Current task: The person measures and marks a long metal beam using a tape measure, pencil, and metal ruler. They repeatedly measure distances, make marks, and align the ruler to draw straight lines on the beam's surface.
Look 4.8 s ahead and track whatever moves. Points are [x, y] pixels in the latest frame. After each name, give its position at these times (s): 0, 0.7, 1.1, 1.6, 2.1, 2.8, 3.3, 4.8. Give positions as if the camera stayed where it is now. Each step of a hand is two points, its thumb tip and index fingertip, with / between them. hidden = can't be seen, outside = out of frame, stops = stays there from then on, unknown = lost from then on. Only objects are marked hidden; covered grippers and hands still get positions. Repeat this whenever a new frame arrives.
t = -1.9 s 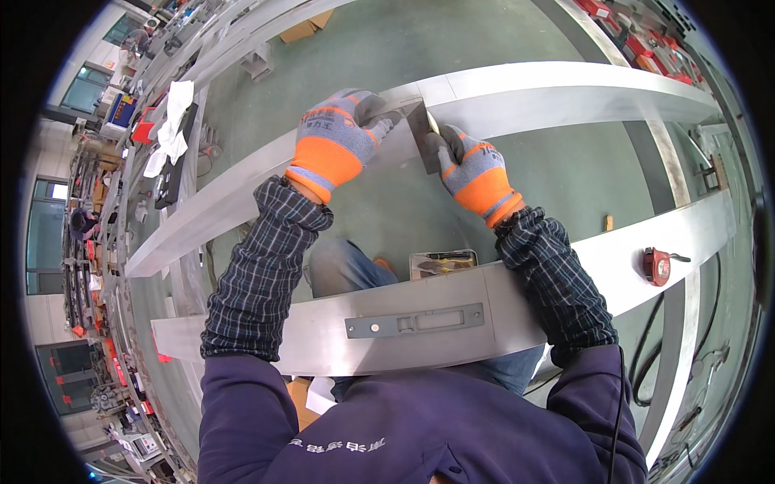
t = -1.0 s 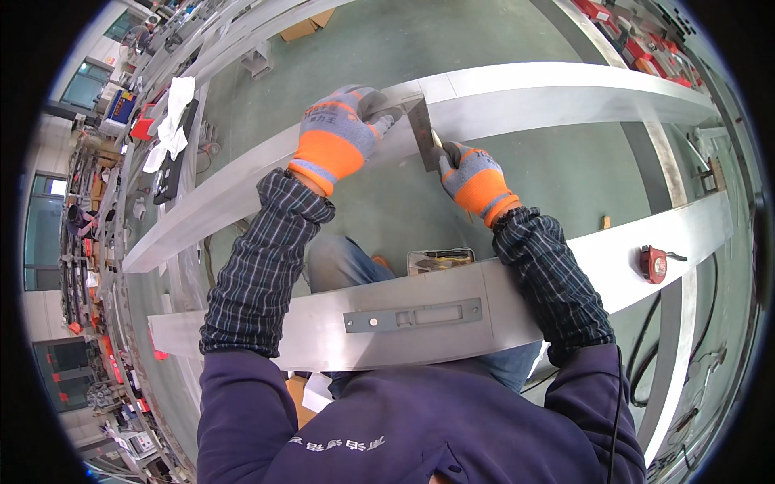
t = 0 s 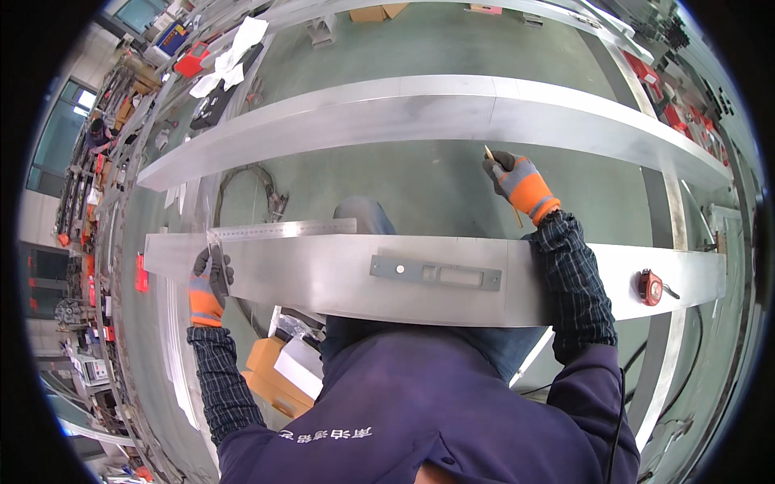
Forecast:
L-shaped metal square ruler: [260, 231] [265, 249] stops
wooden pencil: [501, 184] [512, 200] [515, 196] [552, 211] [639, 288] [611, 255] [612, 256] [513, 216]
red tape measure: [650, 288] [650, 288] [650, 288] [650, 288] [645, 290] [624, 252] [627, 253] [408, 305]
long aluminium beam: [436, 106] [436, 106] [436, 106] [436, 106] [436, 106] [520, 115] [528, 155] [416, 138]
left hand: [213, 250]/[217, 248] [232, 273]/[215, 260] [340, 284]/[319, 236] [262, 266]/[247, 239] [350, 249]/[345, 200] [524, 126]/[513, 80] [527, 170]/[519, 116] [431, 278]/[447, 275]
right hand: [487, 165]/[487, 166] [493, 177]/[493, 175] [498, 172]/[492, 169] [559, 174]/[548, 154] [634, 295]/[655, 272] [606, 250]/[637, 244] [605, 247]/[637, 245] [469, 198]/[475, 177]

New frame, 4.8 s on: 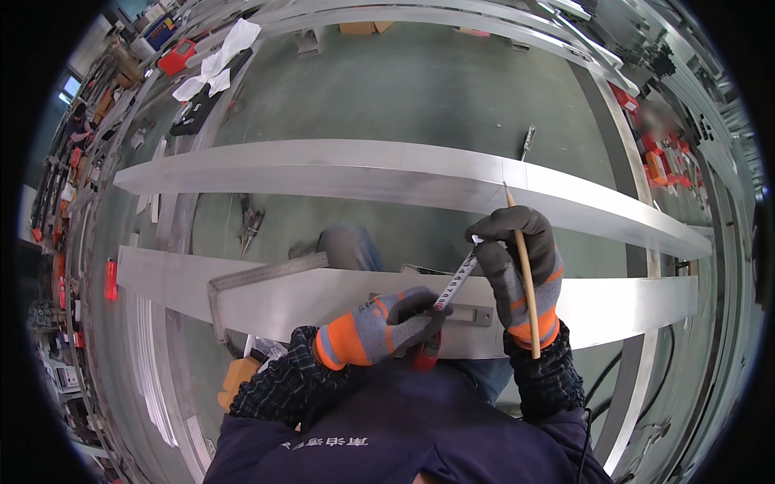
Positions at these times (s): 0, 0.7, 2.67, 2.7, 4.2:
wooden pencil: [526, 269] [535, 154] [485, 137] [485, 137] [475, 152]
red tape measure: [425, 348] [399, 237] [403, 246] stops
left hand: [438, 317]/[449, 312] [402, 210]/[411, 205] [404, 196]/[409, 193] stops
right hand: [485, 250]/[494, 231] [505, 123]/[500, 111] [450, 141]/[438, 133] [449, 142]/[438, 134] [439, 155]/[433, 147]

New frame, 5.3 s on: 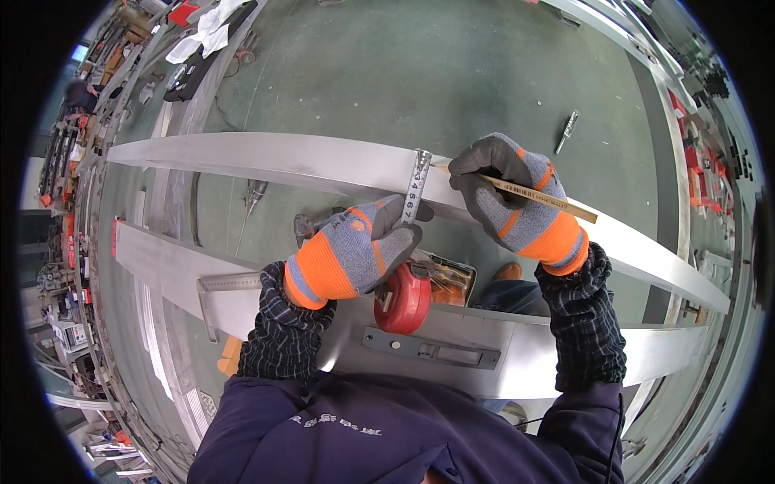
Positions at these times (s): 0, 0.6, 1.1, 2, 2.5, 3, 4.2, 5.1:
wooden pencil: [518, 190] [518, 190] [518, 190] [517, 189] [515, 189] [515, 191] [518, 189] [516, 206]
left hand: [406, 254]/[414, 239] [408, 254]/[415, 240] [412, 240]/[421, 233] [408, 235]/[422, 218] [409, 236]/[423, 219] [407, 237]/[425, 220] [408, 235]/[422, 220] [415, 238]/[422, 232]
right hand: [466, 188]/[460, 174] [465, 188]/[460, 173] [465, 188]/[460, 174] [470, 185]/[461, 176] [468, 184]/[459, 174] [469, 187]/[458, 176] [469, 183]/[466, 173] [472, 207]/[460, 198]

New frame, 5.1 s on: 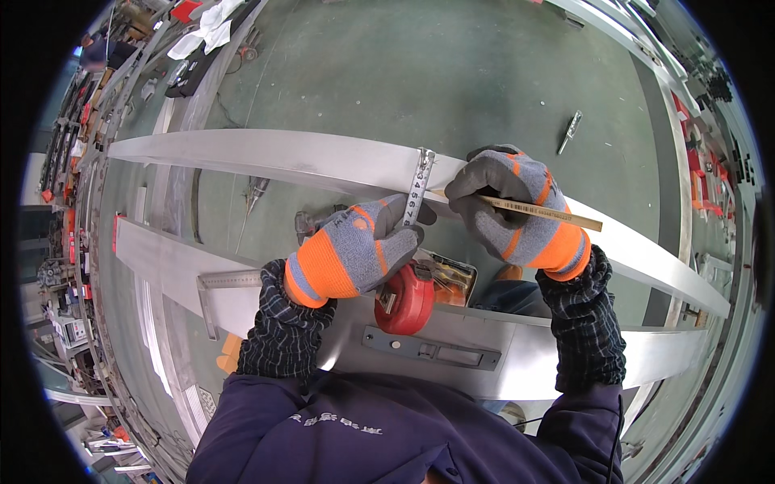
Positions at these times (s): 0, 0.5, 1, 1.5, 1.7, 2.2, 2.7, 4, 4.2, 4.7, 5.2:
wooden pencil: [518, 207] [524, 207] [522, 202] [517, 200] [518, 196] [546, 190] [667, 230] [633, 241] stops
red tape measure: [404, 299] [404, 299] [404, 299] [405, 298] [405, 297] [401, 292] [501, 331] [533, 325] stops
left hand: [416, 238]/[423, 232] [417, 235]/[424, 225] [414, 238]/[425, 232] [415, 239]/[424, 234] [414, 237]/[424, 235] [410, 226]/[426, 215] [525, 270]/[530, 258] [548, 271]/[550, 257] stops
right hand: [474, 207]/[462, 198] [475, 208]/[466, 199] [471, 204]/[465, 191] [467, 201]/[462, 185] [471, 192]/[463, 180] [500, 171]/[496, 158] [651, 205]/[644, 187] [601, 230]/[599, 223] [599, 232]/[599, 223] stops

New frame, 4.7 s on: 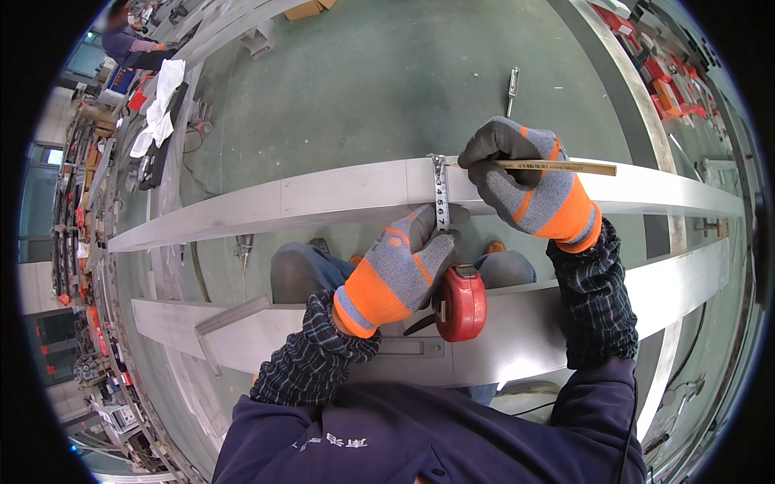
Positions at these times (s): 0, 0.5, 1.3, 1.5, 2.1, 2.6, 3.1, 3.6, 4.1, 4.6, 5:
wooden pencil: [535, 165] [535, 165] [553, 164] [547, 172] [538, 177] [540, 176] [550, 170] [549, 149] [584, 253] [534, 331] [446, 355]
red tape measure: [460, 302] [461, 302] [459, 302] [459, 303] [461, 303] [461, 302] [461, 303] [270, 342] [269, 350] [267, 357] [267, 357]
left hand: [451, 238]/[461, 222] [452, 237]/[461, 223] [451, 240]/[461, 223] [450, 236]/[460, 220] [451, 242]/[461, 224] [453, 242]/[462, 223] [451, 247]/[464, 222] [247, 282]/[282, 292] [287, 338]/[271, 325] [210, 349]/[195, 344] [217, 342]/[210, 339]
right hand: [479, 175]/[474, 165] [478, 176]/[475, 165] [499, 171]/[490, 168] [497, 184]/[490, 184] [492, 188]/[482, 188] [491, 190]/[484, 189] [502, 181]/[491, 180] [514, 154]/[498, 153] [529, 204]/[508, 169] [503, 301]/[498, 274] [430, 350]/[421, 332]

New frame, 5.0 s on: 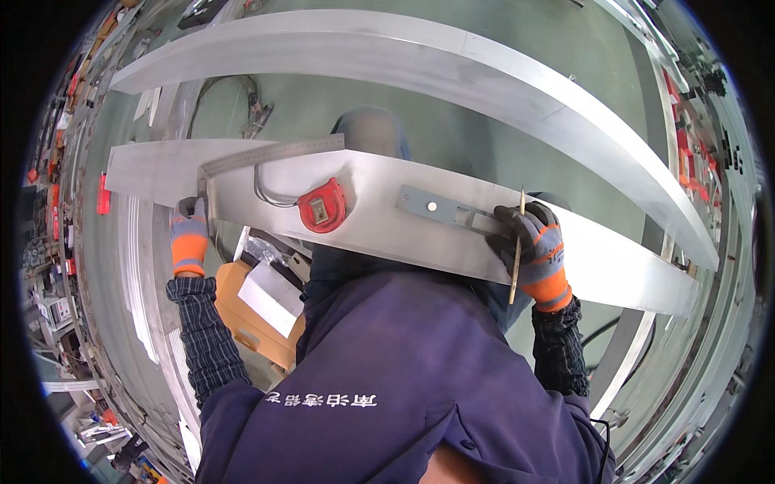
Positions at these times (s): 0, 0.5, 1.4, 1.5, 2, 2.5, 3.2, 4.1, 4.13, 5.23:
L-shaped metal square ruler: [251, 157] [219, 137] [464, 85] [462, 87] [450, 85] [437, 87] [441, 93] [437, 98] [436, 98] [446, 92]
wooden pencil: [518, 246] [527, 243] [605, 159] [602, 161] [596, 159] [597, 157] stops
left hand: [205, 206]/[195, 202] [168, 194]/[158, 182] [416, 110]/[409, 57] [419, 109]/[430, 51] [431, 110]/[454, 61] [482, 62]/[490, 99] [463, 72]/[482, 114] [470, 77]/[487, 109] [471, 77]/[487, 109] [464, 68]/[487, 110]
right hand: [498, 242]/[505, 216] [504, 238]/[517, 212] [587, 147]/[595, 126] [587, 147]/[592, 128] [572, 152]/[581, 126] [577, 143]/[583, 126] [575, 148]/[591, 131] stops

